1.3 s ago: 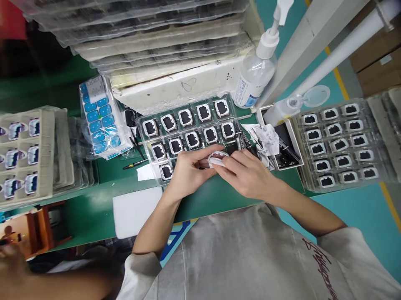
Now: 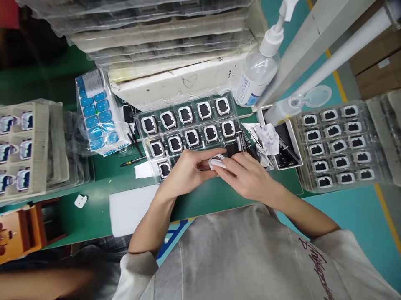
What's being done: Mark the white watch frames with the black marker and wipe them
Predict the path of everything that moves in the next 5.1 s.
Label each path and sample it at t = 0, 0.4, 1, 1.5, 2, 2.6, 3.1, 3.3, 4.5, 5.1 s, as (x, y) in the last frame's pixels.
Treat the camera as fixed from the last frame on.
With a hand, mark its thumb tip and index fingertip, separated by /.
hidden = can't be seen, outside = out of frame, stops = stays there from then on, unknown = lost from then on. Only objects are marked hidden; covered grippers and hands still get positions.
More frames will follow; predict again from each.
white watch frame: (217, 160) (217, 163) (215, 156) (209, 149) (208, 148) (212, 151) (215, 153) (215, 155) (214, 151) (210, 156)
small white wiping cloth: (217, 164) (218, 168) (235, 177) (214, 157) (210, 157) (210, 156) (219, 159) (225, 167) (212, 162) (216, 168)
left hand: (220, 171)/(226, 153) (218, 175)/(227, 155) (222, 174)/(222, 143) (219, 158)/(207, 141) (219, 155)/(205, 141) (215, 157)/(209, 146) (221, 160)/(210, 148) (227, 164)/(209, 148) (225, 162)/(207, 144) (222, 168)/(193, 156)
right hand: (221, 170)/(218, 167) (222, 172)/(220, 171) (232, 171)/(232, 169) (220, 160)/(216, 159) (215, 161)/(204, 156) (216, 159)/(209, 161) (220, 166)/(214, 175) (231, 171)/(226, 172) (219, 173)/(214, 168) (217, 172)/(217, 177)

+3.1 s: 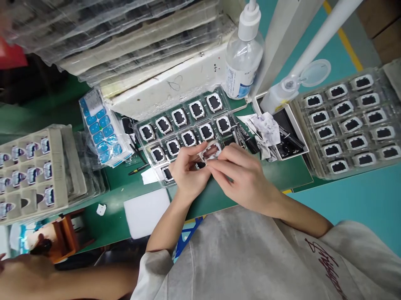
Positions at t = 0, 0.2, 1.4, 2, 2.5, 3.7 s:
small white wiping cloth: (212, 157) (217, 165) (205, 161) (208, 167) (203, 167) (262, 119)
left hand: (218, 157)/(204, 147) (222, 161)/(202, 147) (219, 160)/(198, 144) (218, 166)/(186, 158) (216, 162)/(191, 152) (219, 155)/(206, 130)
right hand: (214, 164)/(209, 174) (223, 168)/(217, 170) (213, 172)/(206, 167) (211, 171)/(208, 177) (211, 171)/(205, 178) (267, 123)/(268, 119)

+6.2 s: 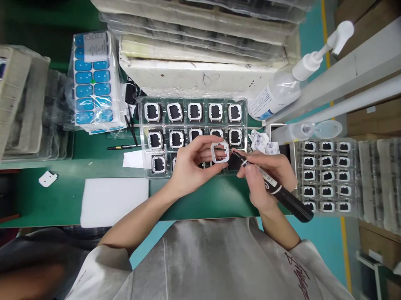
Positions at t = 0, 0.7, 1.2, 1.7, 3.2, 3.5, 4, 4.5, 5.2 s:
white watch frame: (220, 152) (221, 155) (222, 155) (222, 156) (220, 156) (220, 156) (221, 161) (219, 162) (215, 162)
black marker: (274, 187) (261, 184) (260, 182) (262, 181) (251, 182) (252, 182) (272, 194) (274, 204) (262, 226)
left hand: (228, 166)/(222, 143) (227, 165)/(226, 146) (226, 164)/(227, 146) (226, 164)/(227, 147) (224, 164)/(224, 150) (225, 166)/(225, 150) (230, 178)/(224, 151) (230, 181)/(223, 152) (223, 179)/(212, 153)
right hand: (242, 166)/(250, 159) (231, 161)/(235, 163) (233, 159)/(234, 160) (232, 158)/(234, 162) (228, 158)/(229, 164) (228, 157)/(230, 165) (239, 167)/(243, 171) (236, 174)/(240, 178) (233, 198)/(232, 201)

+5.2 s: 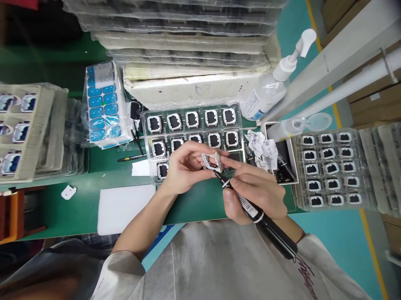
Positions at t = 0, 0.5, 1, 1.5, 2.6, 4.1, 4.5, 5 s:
white watch frame: (212, 162) (215, 159) (216, 159) (216, 158) (217, 158) (219, 164) stops
black marker: (256, 214) (246, 207) (246, 203) (244, 200) (246, 190) hidden (261, 208) (259, 196)
left hand: (219, 177)/(209, 154) (221, 170)/(216, 152) (221, 168)/(219, 152) (220, 169)/(219, 151) (221, 166)/(218, 151) (227, 178)/(216, 157) (232, 181)/(220, 156) (231, 178)/(219, 155)
right hand: (228, 191)/(225, 193) (221, 177)/(218, 177) (221, 174)/(219, 176) (222, 170)/(219, 171) (223, 161)/(222, 168) unknown

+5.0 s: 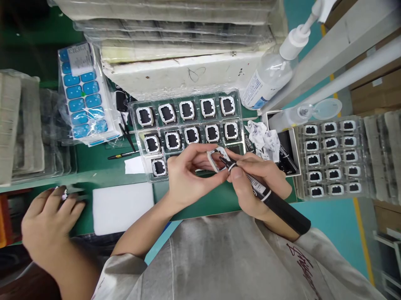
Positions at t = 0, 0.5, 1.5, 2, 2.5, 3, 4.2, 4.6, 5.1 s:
white watch frame: (219, 159) (222, 157) (233, 156) stops
black marker: (266, 195) (275, 202) (276, 191) (248, 183) (225, 177) (226, 180) (233, 185) (243, 194) (249, 192)
small black marker cap: hidden hidden hidden hidden hidden (283, 161) (255, 177) (257, 191) (265, 190)
left hand: (232, 174)/(218, 150) (233, 177)/(222, 150) (236, 163)/(233, 154) (253, 195)/(245, 182) (236, 182)/(234, 178) (237, 183)/(235, 178) (241, 188)/(238, 182) (243, 200)/(239, 190) (246, 200)/(241, 190)
right hand: (233, 170)/(235, 174) (239, 176)/(243, 178) (271, 181)/(282, 173) (261, 188)/(260, 180) (277, 159)/(275, 159) (280, 163)/(275, 154) (253, 180)/(254, 172) (256, 196)/(253, 192) (256, 196)/(261, 200)

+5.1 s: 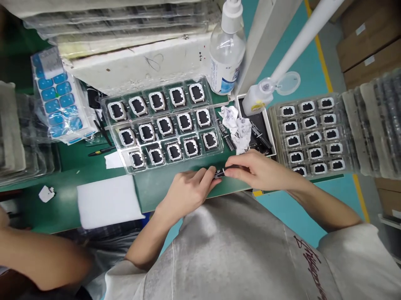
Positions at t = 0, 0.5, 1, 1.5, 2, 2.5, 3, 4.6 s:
black marker: (221, 172) (231, 139) (245, 121) (249, 121) stops
black marker: hidden (256, 137) (288, 148) (233, 166) (212, 176) (222, 173) (226, 171) (265, 179)
wide black marker cap: hidden hidden (279, 131) (218, 149) (196, 158) (151, 155) (180, 153) (239, 131)
left hand: (218, 181)/(215, 173) (232, 149)/(234, 156) (255, 137)/(241, 113) (223, 148)/(232, 154) (198, 152)/(211, 170) (128, 154)/(180, 124) (168, 143)/(211, 127) (187, 128)/(177, 113)
right hand: (221, 173)/(231, 179) (258, 142)/(257, 129) (290, 159)/(293, 148) (239, 166)/(229, 166) (214, 179)/(207, 178) (221, 183)/(216, 173) (225, 181)/(218, 171) (248, 176)/(253, 172)

